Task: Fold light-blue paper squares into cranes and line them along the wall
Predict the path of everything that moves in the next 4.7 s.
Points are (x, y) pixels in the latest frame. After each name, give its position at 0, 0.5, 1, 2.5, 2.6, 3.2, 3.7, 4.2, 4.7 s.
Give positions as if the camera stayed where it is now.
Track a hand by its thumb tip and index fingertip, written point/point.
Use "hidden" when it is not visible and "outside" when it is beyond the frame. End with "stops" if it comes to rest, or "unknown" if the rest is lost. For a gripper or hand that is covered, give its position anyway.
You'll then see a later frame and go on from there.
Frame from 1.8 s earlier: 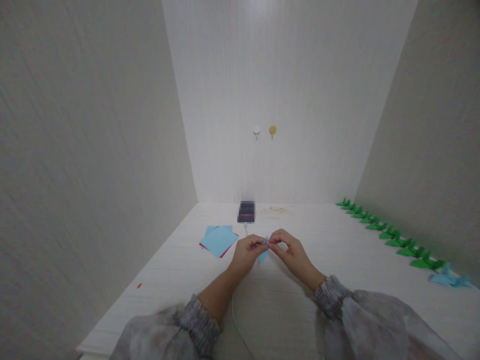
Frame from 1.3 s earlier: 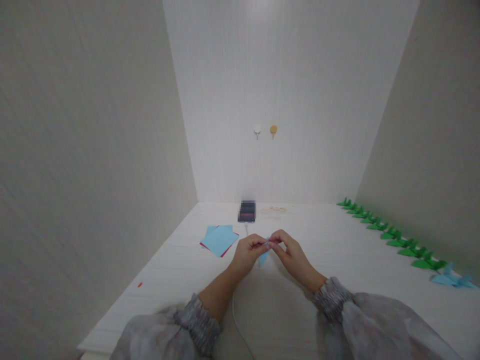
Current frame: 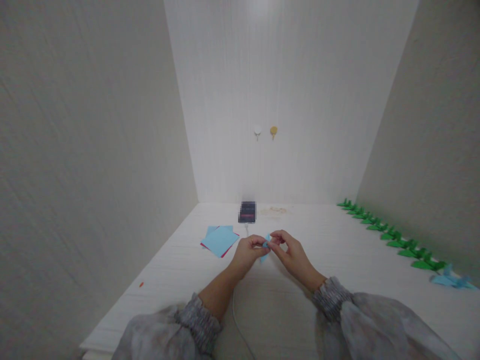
left hand: (271, 249)/(270, 246) (271, 257)/(269, 249) (268, 254)/(262, 251) (265, 244)/(263, 252) (265, 244)/(263, 252) (263, 243)/(260, 253) (263, 244)/(259, 253) (261, 243)/(258, 252) (264, 239)/(263, 248)
right hand: (272, 243)/(271, 241) (275, 240)/(272, 240) (273, 245)/(272, 248) (274, 243)/(278, 252) (273, 243)/(278, 252) (276, 244)/(282, 255) (278, 240)/(283, 254) (277, 239)/(278, 253) (277, 244)/(269, 236)

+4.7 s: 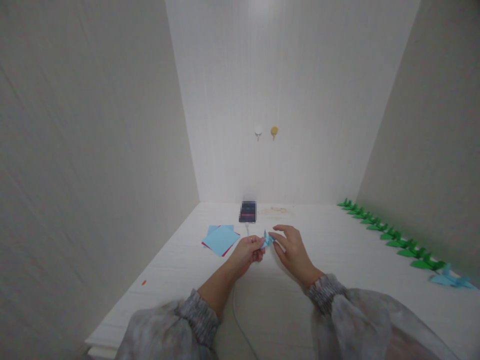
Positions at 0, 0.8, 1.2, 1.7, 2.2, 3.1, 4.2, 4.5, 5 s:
light-blue paper crane: (267, 241) (271, 238) (271, 236) (271, 236) (271, 236) (271, 236) (263, 249) (262, 251) (271, 238)
left hand: (264, 238)/(263, 247) (268, 243)/(266, 250) (267, 242)/(265, 249) (267, 241)/(265, 248) (267, 242)/(263, 247) (267, 246)/(264, 245) (260, 242)/(264, 235) (261, 243)/(265, 243) (265, 242)/(264, 247)
right hand: (277, 243)/(269, 236) (274, 241)/(272, 236) (274, 241)/(276, 245) (274, 241)/(276, 246) (275, 240)/(278, 246) (277, 238)/(280, 243) (271, 248)/(272, 252) (270, 251)/(270, 255) (278, 239)/(278, 243)

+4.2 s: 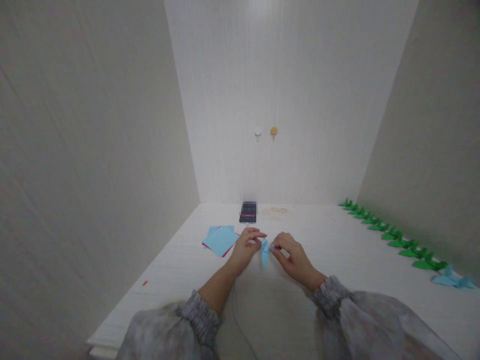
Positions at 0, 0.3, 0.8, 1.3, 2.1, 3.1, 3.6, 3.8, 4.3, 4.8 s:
light-blue paper crane: (265, 250) (263, 253) (272, 239) (271, 240) (309, 248) outside outside stops
left hand: (261, 243)/(266, 236) (262, 244)/(266, 244) (267, 243)/(265, 248) (270, 252)/(267, 249) (269, 257)/(266, 261) (287, 272)/(281, 275) (287, 269)/(282, 274) (286, 270)/(282, 273) stops
right hand: (273, 249)/(274, 254) (271, 253)/(271, 256) (280, 240)/(280, 244) (279, 240)/(281, 246) (323, 252)/(321, 254) outside outside outside outside outside

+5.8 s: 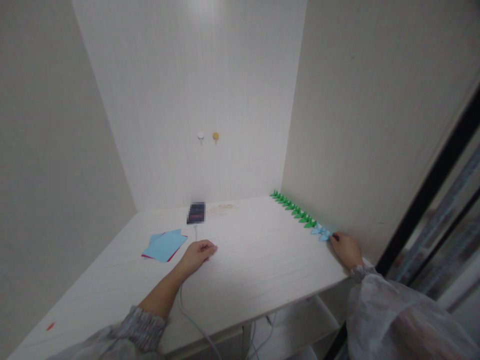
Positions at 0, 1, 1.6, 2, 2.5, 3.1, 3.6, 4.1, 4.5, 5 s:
light-blue paper square: (165, 246) (165, 246) (170, 241) (171, 239) (185, 223) (206, 232) (209, 238) (209, 243) (211, 242) (213, 247)
left hand: (217, 248)/(214, 253) (197, 241)/(198, 240) (181, 241)/(177, 241) (174, 240)/(175, 244) (180, 229)/(182, 228) (195, 230)/(196, 229) (196, 232)/(200, 232) (193, 229)/(198, 228) (198, 232)/(201, 233) (202, 243)/(200, 229)
right hand: (331, 237)/(331, 238) (242, 224)/(241, 227) (209, 235)/(208, 239) (208, 238)/(206, 242) (208, 233)/(206, 233) (210, 228)/(207, 231) (209, 233)/(206, 231) (210, 232)/(205, 231) (212, 236)/(203, 235) (208, 231)/(203, 235)

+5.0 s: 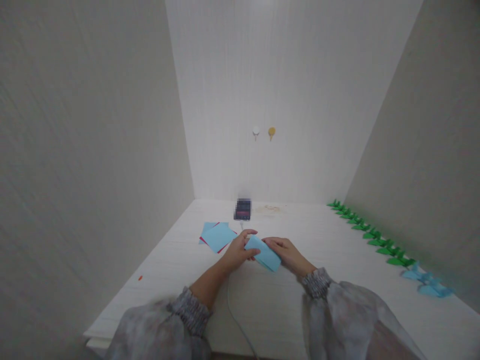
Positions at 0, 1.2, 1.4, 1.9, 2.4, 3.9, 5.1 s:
light-blue paper square: (263, 253) (269, 250) (270, 253) (271, 252) (271, 251) (275, 264) (275, 262)
left hand: (260, 252)/(256, 234) (262, 240)/(261, 245) (264, 242)/(261, 248) (266, 243)/(263, 247) (266, 242)/(260, 248) (269, 250)/(263, 258) (270, 248)/(264, 257)
right hand: (268, 242)/(260, 243) (270, 238)/(266, 242) (268, 240)/(265, 243) (269, 238)/(269, 246) stops

